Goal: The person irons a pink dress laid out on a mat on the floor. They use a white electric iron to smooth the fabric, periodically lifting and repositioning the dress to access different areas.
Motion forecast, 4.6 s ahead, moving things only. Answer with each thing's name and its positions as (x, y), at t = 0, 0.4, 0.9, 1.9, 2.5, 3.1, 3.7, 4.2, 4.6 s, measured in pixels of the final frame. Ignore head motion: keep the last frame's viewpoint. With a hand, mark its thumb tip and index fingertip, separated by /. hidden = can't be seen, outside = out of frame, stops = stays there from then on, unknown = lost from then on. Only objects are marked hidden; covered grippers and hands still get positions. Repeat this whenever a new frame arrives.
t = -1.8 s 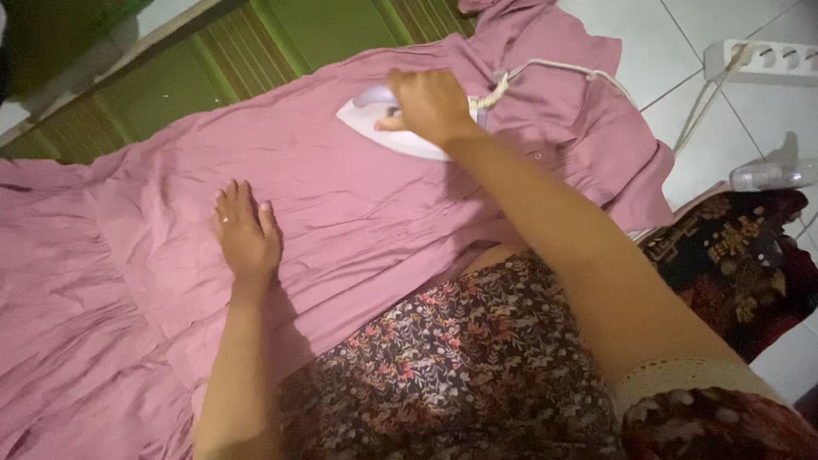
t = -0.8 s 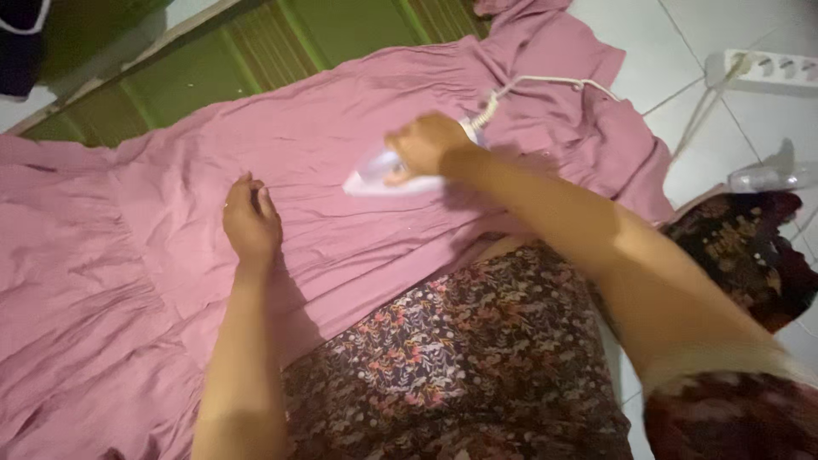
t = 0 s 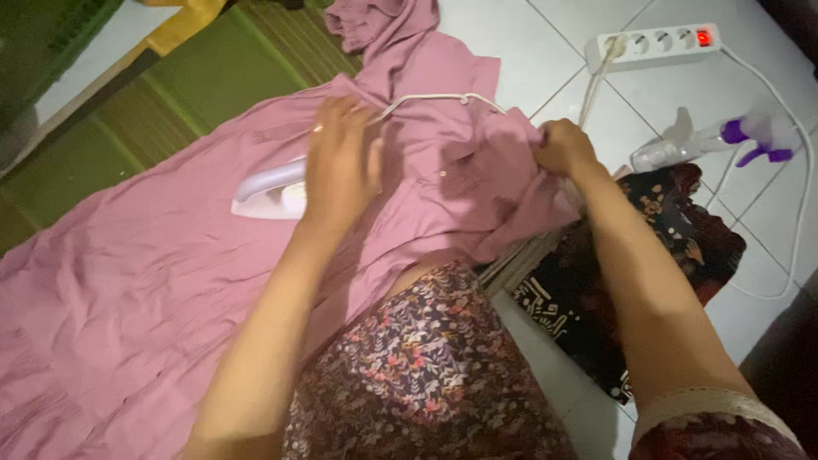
white and lilac electric iron: (294, 192) (294, 192) (294, 192) (294, 192) (319, 163) (326, 149) (315, 122) (342, 180) (331, 198)
pink dress: (230, 262) (263, 227) (283, 211) (271, 232) (260, 276) stops
left hand: (375, 147)/(367, 116) (527, 172)/(532, 133) (496, 153)/(490, 143) (522, 213)/(523, 198) (189, 253)/(163, 236) (191, 259)/(162, 242) (187, 263)/(161, 248) (176, 274)/(154, 262) (392, 318)/(380, 304)
right hand: (536, 146)/(543, 144) (567, 124)/(569, 124) (534, 147)/(539, 146) (533, 102)/(535, 92) (281, 172)/(292, 133) (285, 167)/(306, 134) (271, 136)/(302, 115) (292, 180)/(317, 149) (297, 225)/(311, 191)

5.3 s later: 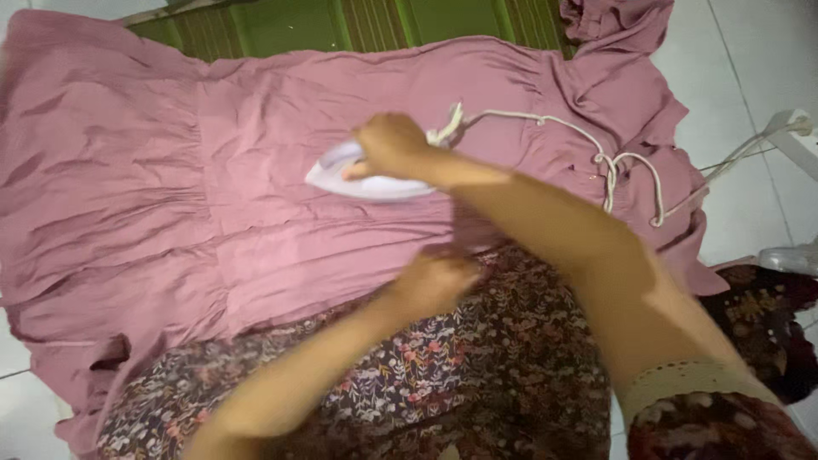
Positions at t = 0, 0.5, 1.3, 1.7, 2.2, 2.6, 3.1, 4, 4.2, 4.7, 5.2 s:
white and lilac electric iron: (373, 171) (446, 175) (345, 184) (421, 187) (349, 203) (333, 219) (355, 220) (390, 158) (390, 93) (415, 68) (357, 67)
pink dress: (358, 211) (349, 194) stops
left hand: (462, 270)/(467, 274) (253, 239)/(254, 232) (248, 245)/(251, 240) (247, 243)/(249, 239) (237, 248)/(240, 242) (235, 243)/(230, 233) (235, 241)/(232, 224) (242, 224)/(243, 211) (254, 184)/(250, 165) (230, 116)/(225, 106) (190, 43)/(187, 36)
right hand: (350, 181)/(365, 154) (423, 184)/(443, 162) (323, 193)/(347, 176) (399, 215)/(411, 186) (329, 217)/(348, 194) (321, 236)/(345, 210) (335, 232)/(352, 203) (368, 159)/(394, 139) (359, 86)/(388, 76) (392, 58)/(416, 61) (328, 53)/(348, 45)

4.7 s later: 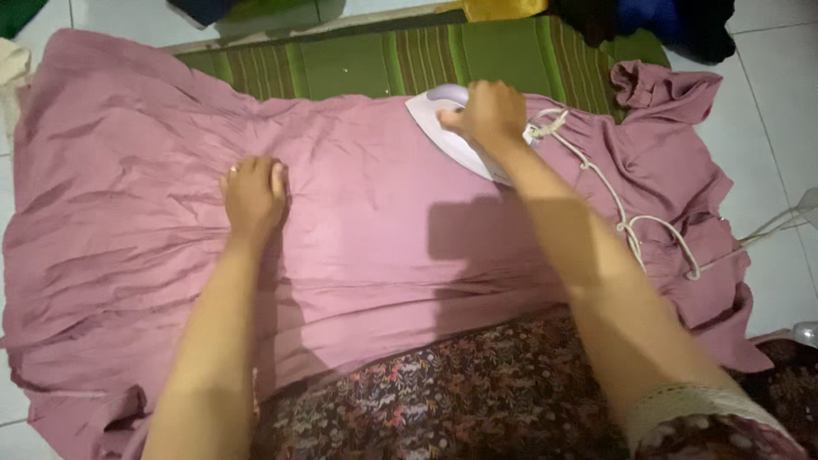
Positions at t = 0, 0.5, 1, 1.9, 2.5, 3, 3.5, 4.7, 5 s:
white and lilac electric iron: (465, 132) (409, 127) (494, 111) (443, 178) (383, 178) (345, 133) (338, 119) (306, 150) (295, 124)
left hand: (279, 167)/(275, 156) (241, 88)/(238, 81) (237, 87)/(227, 90) (239, 85)/(230, 88) (237, 101)/(232, 98) (230, 99)/(219, 97) (251, 152)/(232, 122) (221, 183)/(201, 154) (221, 183)/(202, 155)
right hand: (444, 122)/(467, 126) (383, 113)/(403, 106) (468, 102)/(498, 98) (426, 162)/(444, 163) (358, 169)/(379, 153) (319, 123)/(349, 120) (305, 102)/(333, 100) (271, 133)/(299, 117) (257, 107)/(280, 96)

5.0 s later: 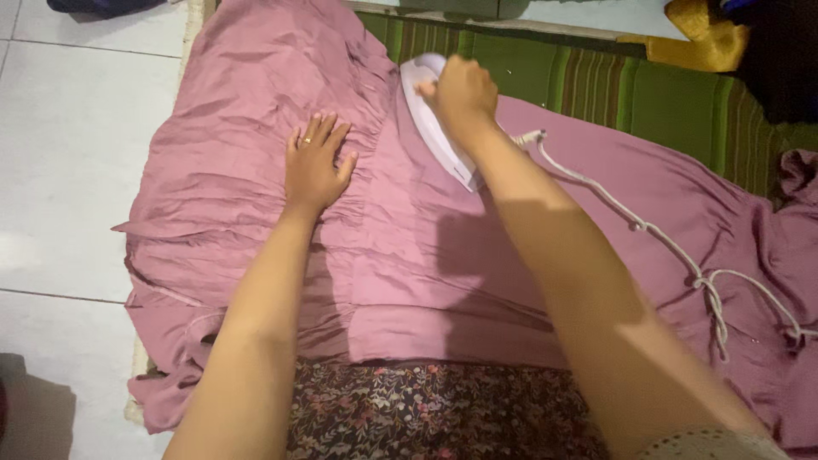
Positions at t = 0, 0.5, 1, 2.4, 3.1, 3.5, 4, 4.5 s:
white and lilac electric iron: (442, 119) (519, 142) (471, 218) (417, 232) (432, 261) (493, 275) (456, 259) (440, 234)
left hand: (354, 155)/(347, 123) (352, 154)/(342, 122) (359, 155)/(347, 126) (336, 235)/(328, 190) (315, 226)/(316, 192) stops
right hand: (415, 93)/(439, 88) (495, 116)/(519, 122) (449, 212)/(482, 199) (400, 219)/(427, 211) (408, 268)/(437, 247) (458, 277)/(485, 257) (436, 256)/(468, 237) (423, 222)/(458, 213)

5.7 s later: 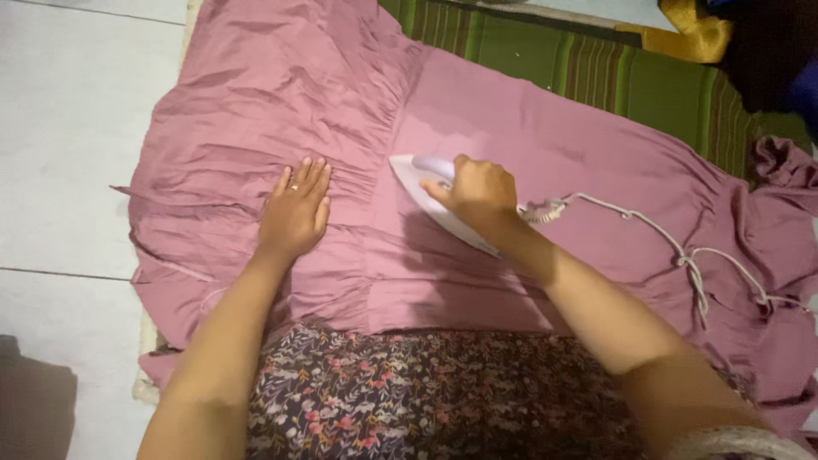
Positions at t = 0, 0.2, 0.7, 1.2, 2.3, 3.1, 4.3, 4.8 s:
white and lilac electric iron: (450, 198) (451, 137) (439, 175) (460, 184) (458, 154) (556, 166) (622, 150) (561, 183)
pink dress: (460, 192) (460, 192) (460, 192) (460, 192) (460, 192) (502, 208) (494, 243) (496, 239)
left hand: (326, 198)/(327, 165) (324, 199)/(324, 167) (325, 200)/(325, 167) (327, 203)/(327, 168) (377, 190)/(380, 160) (422, 121)/(424, 117) (559, 258)/(557, 260) (446, 60)/(425, 34)
right hand: (429, 176)/(457, 169) (429, 113)/(447, 109) (422, 160)/(454, 155) (440, 159)/(469, 153) (440, 127)/(468, 118) (534, 138)/(565, 131) (607, 126)/(658, 121) (541, 162)/(576, 157)

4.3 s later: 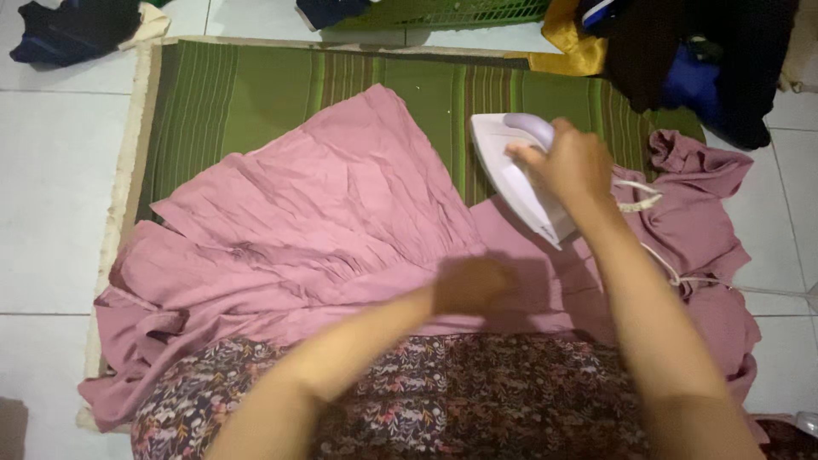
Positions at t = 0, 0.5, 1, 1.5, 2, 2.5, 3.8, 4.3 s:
white and lilac electric iron: (527, 171) (479, 203) (468, 198) (438, 125) (442, 183) (422, 133) (387, 120) (392, 120)
left hand: (492, 274)/(491, 276) (384, 104)/(365, 83) (409, 81)/(406, 78) (363, 102)/(343, 96) (327, 111)/(316, 110) (332, 113)/(322, 115) (275, 146)/(264, 151) (279, 150)/(265, 151)
right hand: (508, 151)/(553, 145) (459, 185)/(491, 180) (451, 182)/(482, 184) (422, 102)/(449, 101) (426, 161)/(455, 156) (408, 115)/(430, 114) (373, 92)/(391, 91) (376, 97)/(400, 101)

